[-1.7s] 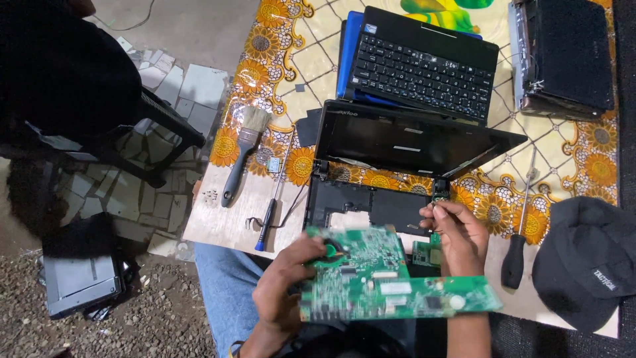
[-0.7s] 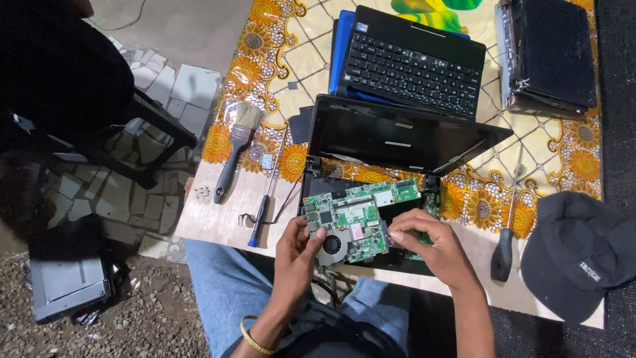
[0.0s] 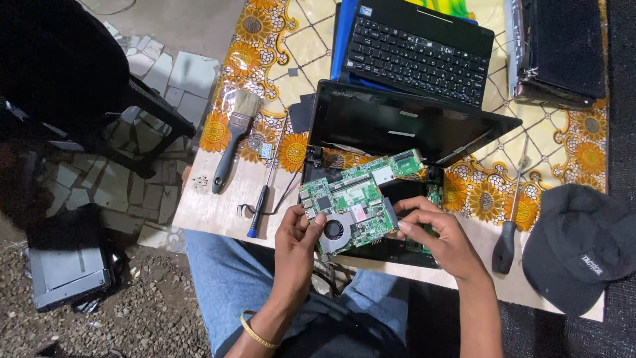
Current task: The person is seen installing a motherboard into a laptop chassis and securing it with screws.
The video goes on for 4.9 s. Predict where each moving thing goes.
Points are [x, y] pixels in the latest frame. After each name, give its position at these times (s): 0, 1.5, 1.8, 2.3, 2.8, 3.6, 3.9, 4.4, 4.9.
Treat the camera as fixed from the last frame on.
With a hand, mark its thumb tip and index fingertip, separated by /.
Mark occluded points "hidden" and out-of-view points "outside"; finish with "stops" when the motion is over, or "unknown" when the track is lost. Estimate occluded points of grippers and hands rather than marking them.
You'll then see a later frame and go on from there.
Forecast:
green laptop motherboard with fan: [353, 204] [347, 217] stops
left hand: [321, 216]/[310, 220] [319, 226]/[312, 226] [317, 226]/[313, 225] [314, 224]/[309, 222] [313, 225]/[304, 223] [311, 226]/[301, 224] stops
right hand: [401, 227]/[394, 235] [423, 217]/[410, 217] [431, 215]/[423, 216] [461, 205]/[454, 195] [473, 202]/[472, 197] [478, 196]/[478, 181] [477, 196]/[473, 188] [469, 201]/[466, 187] [464, 206]/[459, 186]

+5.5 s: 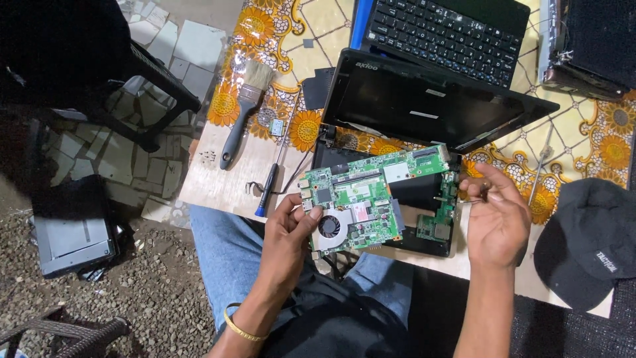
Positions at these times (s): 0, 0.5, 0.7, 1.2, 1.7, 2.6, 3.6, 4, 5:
left hand: [318, 210]/[308, 204] [318, 210]/[310, 202] [318, 210]/[310, 203] [320, 211]/[317, 198] [321, 212]/[317, 198] [312, 211]/[312, 188] [452, 229]/[463, 221] [434, 229]/[439, 231] [439, 244]/[437, 245]
right hand: [493, 198]/[479, 167] [473, 192]/[474, 177] [473, 194]/[474, 177] [470, 195]/[473, 182] [460, 195]/[475, 170] [445, 198]/[456, 183] [468, 229]/[471, 219] [468, 226]/[471, 220] [430, 233]/[431, 231]

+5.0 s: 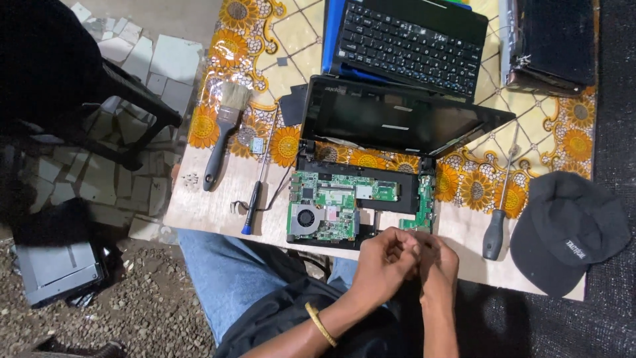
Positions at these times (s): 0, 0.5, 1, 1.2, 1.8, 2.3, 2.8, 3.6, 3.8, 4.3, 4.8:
left hand: [417, 251]/[416, 252] [420, 253]/[413, 244] [392, 247]/[387, 252] [390, 249]/[387, 251] [396, 243]/[392, 244] [396, 243]/[393, 243] [391, 245]/[391, 245] [399, 242]/[392, 254] [395, 244]/[394, 252] [406, 262]/[402, 268] [404, 262]/[399, 270]
right hand: [410, 239]/[411, 236] [420, 242]/[417, 240] [407, 237]/[402, 238] [407, 236]/[400, 235] [407, 239]/[402, 239] [406, 240]/[403, 235] [411, 235]/[408, 232] [413, 233]/[410, 233] [407, 240]/[405, 235] [428, 235]/[422, 232] [438, 215]/[427, 221]

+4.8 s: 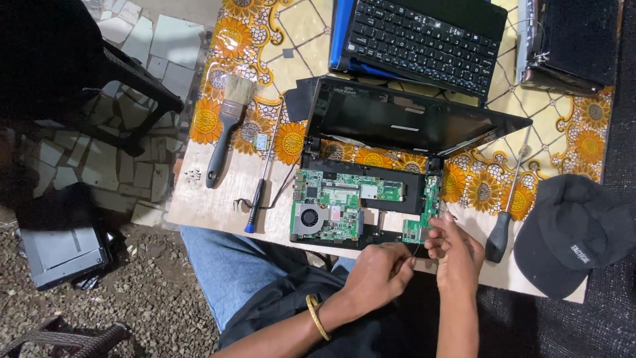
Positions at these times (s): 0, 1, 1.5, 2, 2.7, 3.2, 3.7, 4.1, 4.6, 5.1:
green laptop motherboard with fan: [336, 203] [336, 203] [336, 203] [336, 203] [336, 203] [336, 203] [342, 206] [345, 209] [351, 229] [354, 215]
left hand: [408, 264]/[403, 271] [412, 243]/[408, 247] [419, 264]/[409, 262] [409, 269]/[404, 261] [376, 287]/[371, 284] [293, 248]/[286, 234] [307, 232]/[299, 234] [311, 239]/[306, 215] [317, 269]/[313, 235] [320, 231]/[323, 221]
right hand: [445, 216]/[433, 222] [433, 234]/[426, 227] [440, 213]/[429, 219] [425, 227]/[427, 224] [398, 229]/[391, 224] [376, 227]/[374, 222] [383, 226]/[380, 223] [404, 231]/[399, 225] [445, 229]/[442, 222] [447, 222]/[441, 219]

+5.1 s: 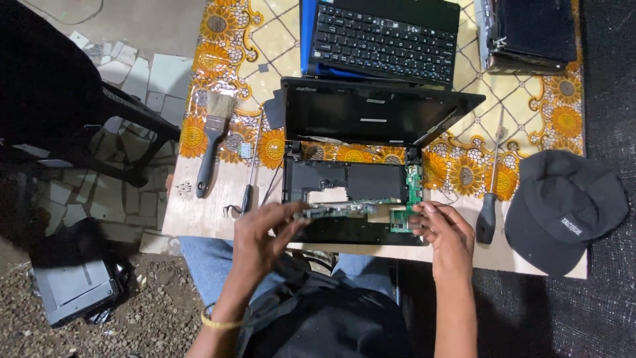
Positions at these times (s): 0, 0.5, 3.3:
left hand: [303, 226]/[305, 216] [291, 174]/[294, 193] unknown
right hand: [427, 207]/[422, 205] [428, 205]/[425, 205] [413, 192]/[416, 190]

